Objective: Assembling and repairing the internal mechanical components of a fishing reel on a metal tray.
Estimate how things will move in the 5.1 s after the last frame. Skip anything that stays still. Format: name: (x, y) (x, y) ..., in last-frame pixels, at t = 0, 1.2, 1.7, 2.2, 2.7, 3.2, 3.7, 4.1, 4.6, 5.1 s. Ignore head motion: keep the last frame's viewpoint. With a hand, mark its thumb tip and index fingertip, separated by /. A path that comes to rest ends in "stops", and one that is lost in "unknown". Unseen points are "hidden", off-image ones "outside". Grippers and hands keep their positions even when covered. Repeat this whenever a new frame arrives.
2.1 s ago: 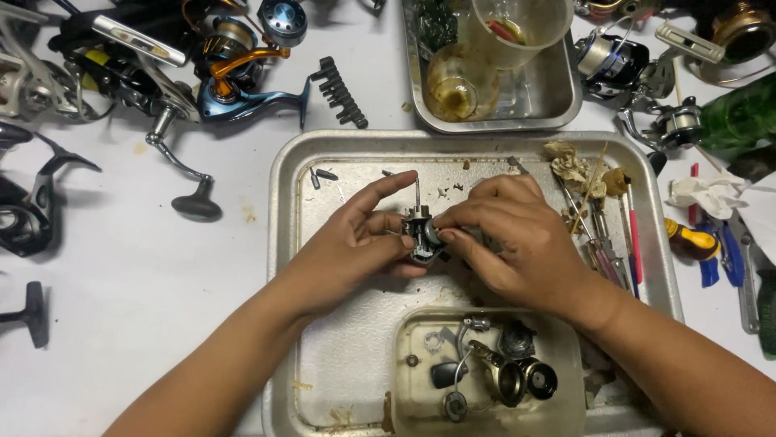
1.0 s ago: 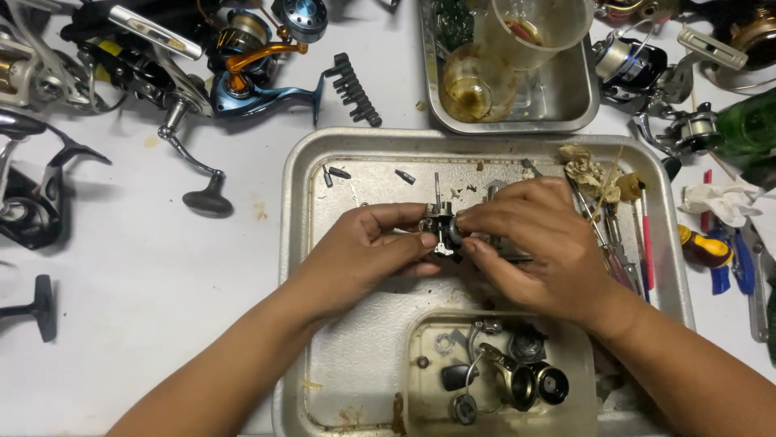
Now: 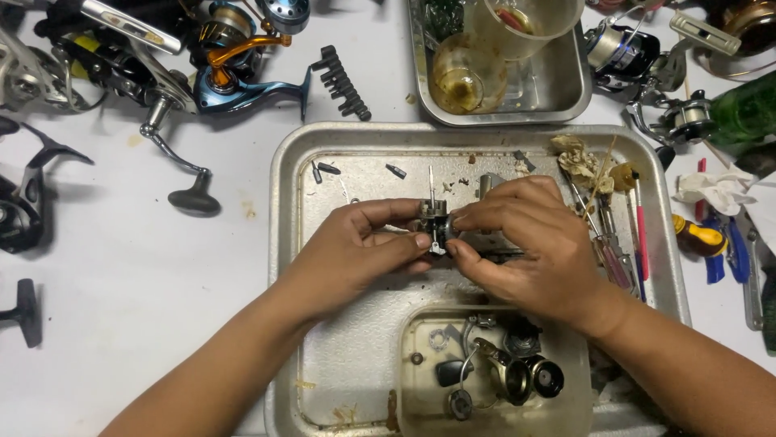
left hand: (426, 245)/(428, 209) (423, 243)/(424, 209) (422, 243)/(431, 211) (419, 248)/(424, 210) (422, 249)/(431, 203) (420, 241)/(429, 197) (417, 240)/(427, 196) (418, 242)/(427, 197) (421, 241)/(421, 193) (419, 240)/(421, 192)

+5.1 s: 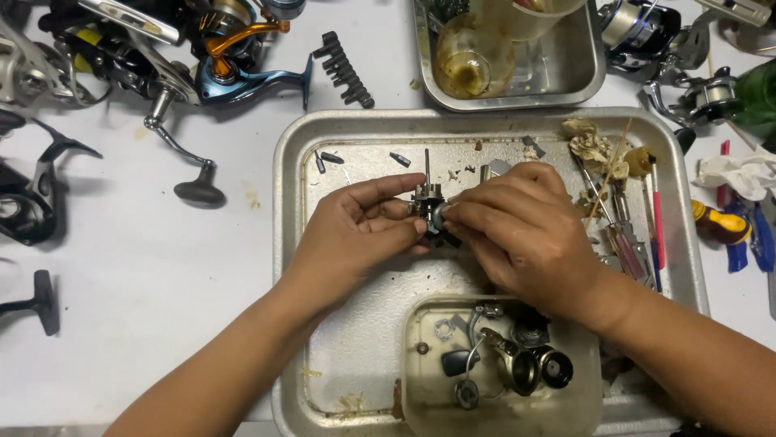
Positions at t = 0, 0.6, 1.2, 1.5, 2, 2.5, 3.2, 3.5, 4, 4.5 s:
open fishing reel body with bronze foot: (429, 214) (435, 211) (434, 221) (441, 223) (448, 228) (446, 231) (446, 233) (447, 229) (444, 222) (431, 228)
round silver drive gear: (438, 216) (441, 218) hidden hidden hidden hidden hidden hidden (448, 237) (444, 233)
thin steel main shaft with slider block: (429, 191) (445, 179) (436, 202) (445, 203) (452, 210) (448, 214) (449, 216) (451, 210) (442, 199) (414, 216)
left hand: (423, 229)/(426, 180) (435, 240)/(439, 179) (443, 252)/(443, 196) (445, 253)/(444, 197) (446, 253)/(446, 204) (440, 258)/(444, 208) (444, 261)/(446, 207) (447, 258)/(446, 205) (429, 239)/(430, 210) (442, 267)/(450, 212)
right hand: (447, 223)/(450, 216) (457, 241)/(449, 218) (452, 244)/(465, 236) (454, 244)/(465, 212) (459, 253)/(467, 225) (457, 261)/(466, 233) (461, 256)/(467, 229) (463, 249)/(465, 225) (460, 247)/(467, 209) (451, 241)/(457, 228)

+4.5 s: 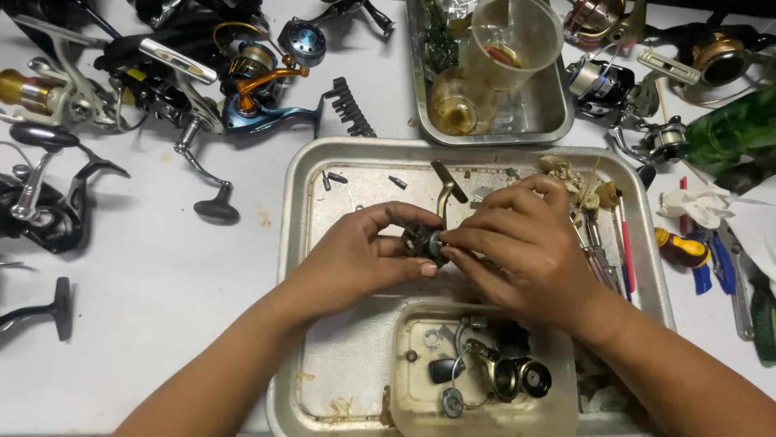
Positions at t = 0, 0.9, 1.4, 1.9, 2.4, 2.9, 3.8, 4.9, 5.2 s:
round silver drive gear: (435, 244) (438, 234) (441, 235) (453, 228) (459, 221) (450, 231) (443, 239) stops
left hand: (434, 274)/(441, 227) (436, 273)/(433, 222) (437, 275)/(432, 225) (436, 264)/(433, 220) (436, 255)/(436, 202) (436, 268)/(433, 221) (427, 260)/(434, 218) (425, 265)/(416, 223) (417, 261)/(411, 228)
right hand: (441, 251)/(447, 239) (437, 253)/(445, 230) (441, 248)/(447, 230) (458, 239)/(460, 216) (464, 236)/(466, 213) (448, 250)/(458, 233) (455, 243)/(447, 233) (452, 243)/(451, 235) (454, 248)/(452, 237)

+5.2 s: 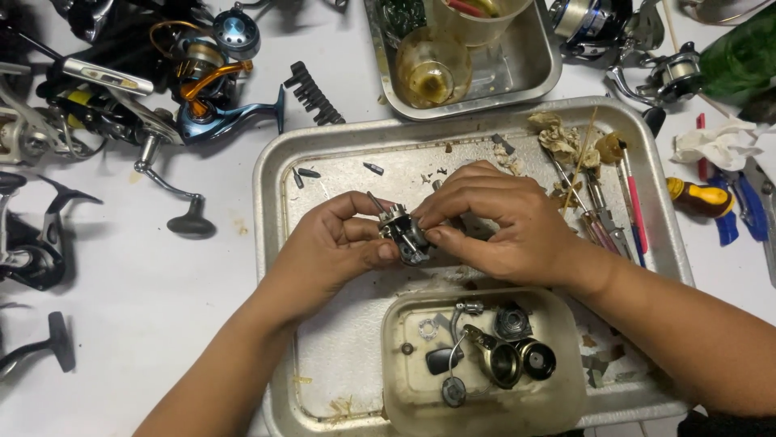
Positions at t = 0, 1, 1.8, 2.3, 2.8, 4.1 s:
round silver drive gear: (416, 231) (431, 215) (442, 201) (414, 220) stops
thin steel main shaft with slider block: (394, 223) (393, 210) (391, 208) (400, 213) (401, 211) (396, 207)
left hand: (394, 253)/(387, 218) (396, 240)/(400, 198) (385, 233)/(395, 203) (392, 237)/(400, 211) (394, 237)/(400, 208) (393, 230)/(398, 207)
right hand: (427, 238)/(423, 226) (436, 223)/(428, 202) (453, 212)/(447, 194) (426, 230)/(430, 217) (424, 224)/(427, 218) (420, 220)/(421, 215)

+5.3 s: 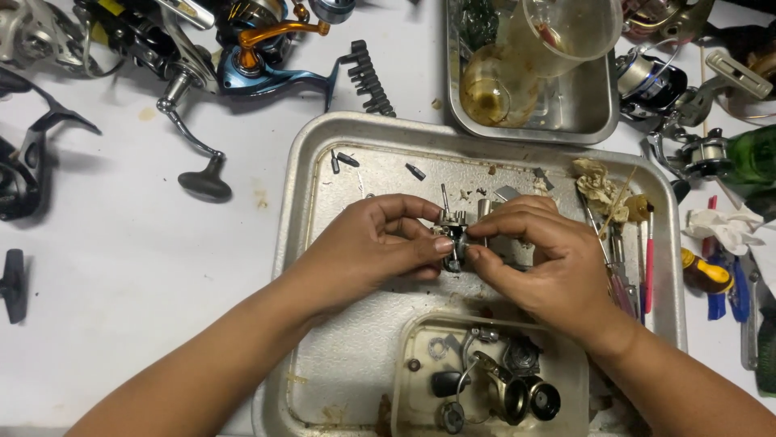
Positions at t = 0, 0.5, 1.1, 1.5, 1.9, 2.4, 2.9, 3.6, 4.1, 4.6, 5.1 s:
open fishing reel body with bronze foot: (452, 242) (451, 241) (450, 241) (458, 239) (455, 236) (461, 246) (465, 254) (459, 239) (452, 242) (453, 246) (438, 219)
round silver drive gear: (462, 244) (458, 245) (461, 248) (467, 250) (465, 249) (474, 254) (471, 252) (468, 248) (461, 246) (466, 250) (441, 214)
thin steel main shaft with slider block: (450, 223) (446, 223) (445, 230) hidden hidden hidden hidden hidden hidden hidden (447, 273)
left hand: (447, 249)/(443, 221) (445, 251)/(442, 218) (443, 262)/(436, 224) (450, 271)/(446, 228) (444, 263)/(436, 223) (448, 276)/(442, 236) (451, 280)/(448, 249) (445, 259)/(440, 222) (442, 256)/(427, 227) (439, 257)/(424, 230) (428, 233)/(417, 187)
right hand: (466, 251)/(471, 237) (461, 257)/(468, 247) (467, 261)/(472, 248) (473, 261)/(477, 251) (469, 265)/(478, 249) (483, 274)/(485, 260) (490, 286)/(491, 265) (479, 253)/(480, 243) (471, 249)/(480, 241) (472, 248)/(482, 243) (542, 207)/(539, 198)

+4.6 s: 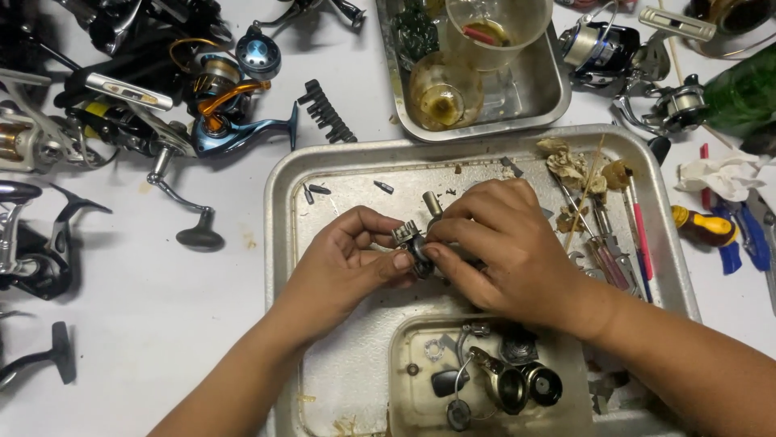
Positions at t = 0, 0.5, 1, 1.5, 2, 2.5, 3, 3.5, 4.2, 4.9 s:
open fishing reel body with bronze foot: (415, 248) (399, 225) (382, 206) (383, 207) (388, 211) (406, 235) (409, 238) stops
round silver drive gear: (421, 250) (400, 220) (382, 200) (383, 200) (386, 204) (408, 231) (412, 234) stops
thin steel main shaft with slider block: hidden (417, 273) (413, 279) (414, 281) (469, 257) (451, 255) (449, 256) (445, 252) (428, 246) (413, 244)
left hand: (406, 260)/(394, 237) (387, 241)/(377, 199) (364, 221)/(363, 180) (363, 223)/(361, 184) (373, 232)/(367, 186) (401, 269)/(406, 216) (408, 269)/(407, 227) (409, 264)/(409, 224) (412, 262)/(409, 222) (418, 268)/(412, 227)
right hand: (425, 247)/(435, 240) (480, 197)/(481, 187) (430, 291)/(451, 278) (431, 284)/(445, 276) (494, 263)/(491, 263) (477, 253)/(482, 255) (469, 252)/(477, 253) (462, 256)/(466, 252) (470, 255)/(466, 224) (459, 255)/(454, 225)

